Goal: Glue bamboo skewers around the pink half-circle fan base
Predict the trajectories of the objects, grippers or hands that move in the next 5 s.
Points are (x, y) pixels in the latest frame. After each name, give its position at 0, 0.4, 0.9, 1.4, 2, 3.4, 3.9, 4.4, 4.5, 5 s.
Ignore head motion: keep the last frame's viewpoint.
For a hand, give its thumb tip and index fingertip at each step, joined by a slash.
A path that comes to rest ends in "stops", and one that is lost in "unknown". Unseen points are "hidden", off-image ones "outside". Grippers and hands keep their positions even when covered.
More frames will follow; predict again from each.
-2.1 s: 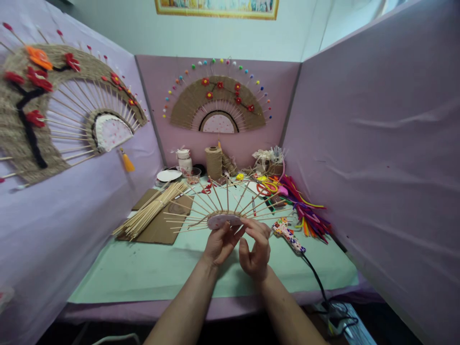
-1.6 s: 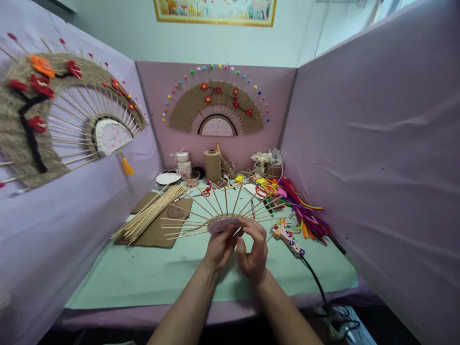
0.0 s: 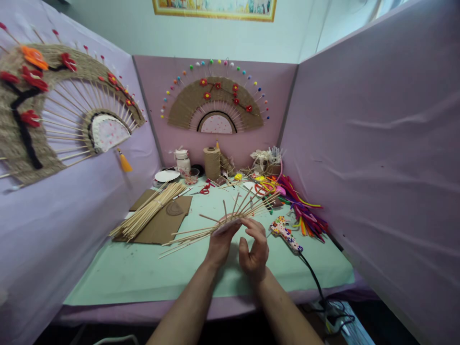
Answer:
piece of jute cord: hidden hidden hidden hidden hidden hidden hidden (236, 230) (246, 222) (244, 226)
right hand: (243, 238)/(245, 231) (244, 238)/(246, 231) (242, 239)/(242, 231) (242, 239)/(243, 232) (241, 238)/(243, 229) (244, 235)/(250, 225) (229, 234)/(228, 226) (241, 230)/(239, 228) (253, 221)/(255, 222) (247, 218)/(248, 222)

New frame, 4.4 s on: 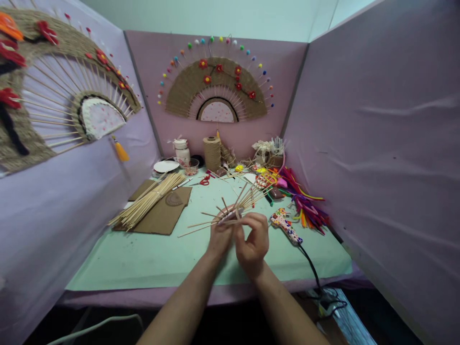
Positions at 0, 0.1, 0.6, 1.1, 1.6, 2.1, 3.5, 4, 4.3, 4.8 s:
pink half-circle fan base with bamboo skewers: (228, 216) (228, 215) (226, 212) (226, 209) (221, 213) (221, 213) (218, 214) stops
colorful patterned hot glue gun: (285, 225) (285, 225) (285, 225) (285, 225) (285, 225) (285, 220) (240, 231) (242, 229) (239, 230) (238, 234)
piece of jute cord: (236, 221) (246, 214) (244, 217) (240, 217) (233, 220) (234, 220) hidden hidden hidden hidden
left hand: (241, 216)/(237, 207) (241, 215)/(237, 207) (239, 212)/(238, 206) (243, 217)/(237, 205) (235, 212)/(231, 206) stops
right hand: (240, 221)/(239, 220) (254, 212)/(255, 214) (247, 209)/(248, 214) (242, 212)/(244, 216) (262, 215)/(264, 213) (279, 222)/(283, 219) (245, 237)/(235, 241) (246, 236)/(235, 242) (243, 239)/(234, 245) (241, 243)/(232, 250)

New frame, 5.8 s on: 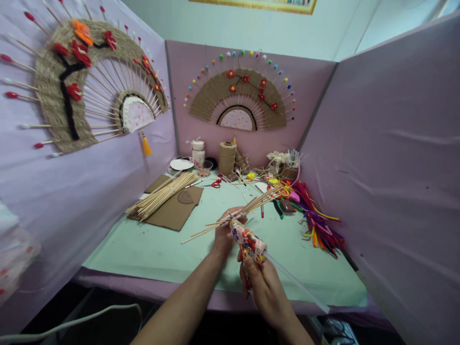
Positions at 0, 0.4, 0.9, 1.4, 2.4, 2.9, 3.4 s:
pink half-circle fan base with bamboo skewers: (231, 218) (231, 217) (232, 217) (235, 212) stops
colorful patterned hot glue gun: (248, 241) (246, 243) (253, 249) (299, 239) (301, 245) stops
piece of jute cord: hidden hidden hidden hidden (253, 206) (228, 213) (228, 211)
right hand: (245, 255)/(240, 271) (243, 255)/(237, 266) (254, 258)/(242, 272) (298, 241)/(308, 235) (262, 202)/(255, 199) (228, 225)/(218, 215) (249, 219)/(245, 210)

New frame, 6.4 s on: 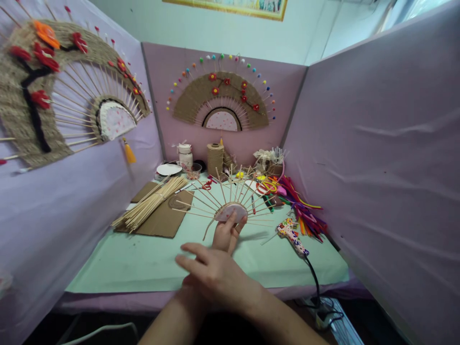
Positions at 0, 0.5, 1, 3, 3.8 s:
piece of jute cord: (209, 226) (211, 225) (220, 230) (217, 226) (219, 232)
left hand: (235, 211)/(234, 210) (233, 211)/(239, 208) (239, 217)/(244, 210) (242, 220)/(244, 216) (243, 222)/(244, 218)
right hand: (185, 273)/(177, 261) (241, 217)/(238, 205) (243, 224)/(238, 210) (242, 229)/(236, 217) (238, 228)/(233, 220)

